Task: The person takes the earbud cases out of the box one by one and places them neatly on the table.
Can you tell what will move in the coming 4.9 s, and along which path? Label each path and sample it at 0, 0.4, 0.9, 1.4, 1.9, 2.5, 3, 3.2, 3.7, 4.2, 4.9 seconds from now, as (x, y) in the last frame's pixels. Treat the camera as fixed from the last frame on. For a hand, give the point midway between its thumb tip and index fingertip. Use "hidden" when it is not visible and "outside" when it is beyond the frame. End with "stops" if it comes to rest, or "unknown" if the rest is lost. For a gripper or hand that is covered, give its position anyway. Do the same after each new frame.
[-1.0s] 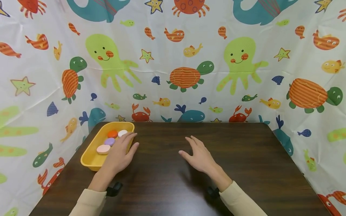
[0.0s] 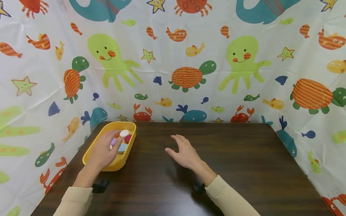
yellow plastic box: (110, 146) (110, 146) (110, 146) (110, 146) (110, 146) (110, 146) (113, 147) (113, 147) (116, 147) (119, 149) (122, 149)
left hand: (114, 134) (107, 134) (99, 134) (91, 135) (88, 138) (87, 141) (89, 144) (90, 144) (92, 146) (95, 147) (97, 148)
right hand: (158, 141) (155, 140) (150, 140) (145, 142) (142, 141) unknown

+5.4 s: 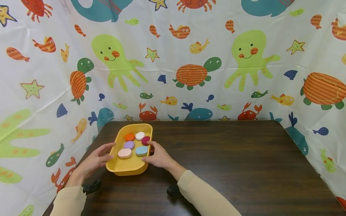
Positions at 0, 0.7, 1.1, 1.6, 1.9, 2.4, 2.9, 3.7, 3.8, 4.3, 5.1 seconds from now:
yellow plastic box: (130, 149) (132, 149) (135, 150) (139, 149) (141, 149) (146, 148) (149, 148) (154, 147) (154, 147) (158, 147) (163, 146)
left hand: (107, 148) (110, 148) (112, 148) (116, 148) (118, 147) (123, 147) (126, 146) (130, 146) (131, 146) (134, 145) (140, 144)
right hand: (135, 149) (139, 149) (141, 149) (145, 148) (147, 149) (152, 148) (155, 148) (159, 147) (160, 147) (163, 146) (169, 145)

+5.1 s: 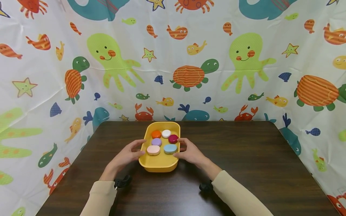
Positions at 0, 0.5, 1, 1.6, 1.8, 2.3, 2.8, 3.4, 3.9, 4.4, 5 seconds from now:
right hand: (165, 146) (168, 145) (169, 146) (169, 142) (167, 142) (159, 141) (156, 143) (154, 147) (154, 148) stops

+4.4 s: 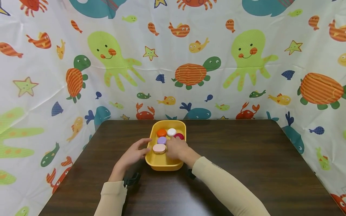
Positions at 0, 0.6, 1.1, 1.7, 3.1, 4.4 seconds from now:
light blue earbud case: hidden hidden hidden (170, 148) (177, 140) (191, 134)
right hand: (158, 150) (157, 149) (157, 148) (157, 149) (164, 139) (177, 133)

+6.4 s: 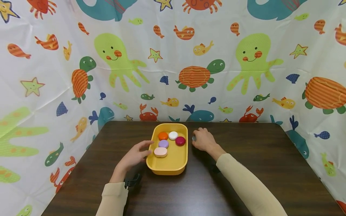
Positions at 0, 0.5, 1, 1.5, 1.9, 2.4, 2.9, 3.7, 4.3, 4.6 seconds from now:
right hand: (182, 137) (181, 136) (180, 134) (176, 133) (171, 134) (166, 136) (160, 140) (154, 145) (150, 150) (148, 152)

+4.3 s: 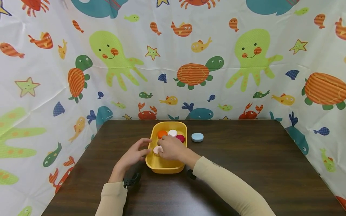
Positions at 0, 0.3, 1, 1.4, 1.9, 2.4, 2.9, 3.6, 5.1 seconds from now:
pale pink earbud case: (159, 150) (159, 150) (157, 151) (157, 152) hidden hidden hidden (164, 152) (175, 143)
right hand: (149, 149) (147, 151) (147, 155) (147, 153) (146, 154) (148, 157) (150, 156) (152, 152) (162, 143)

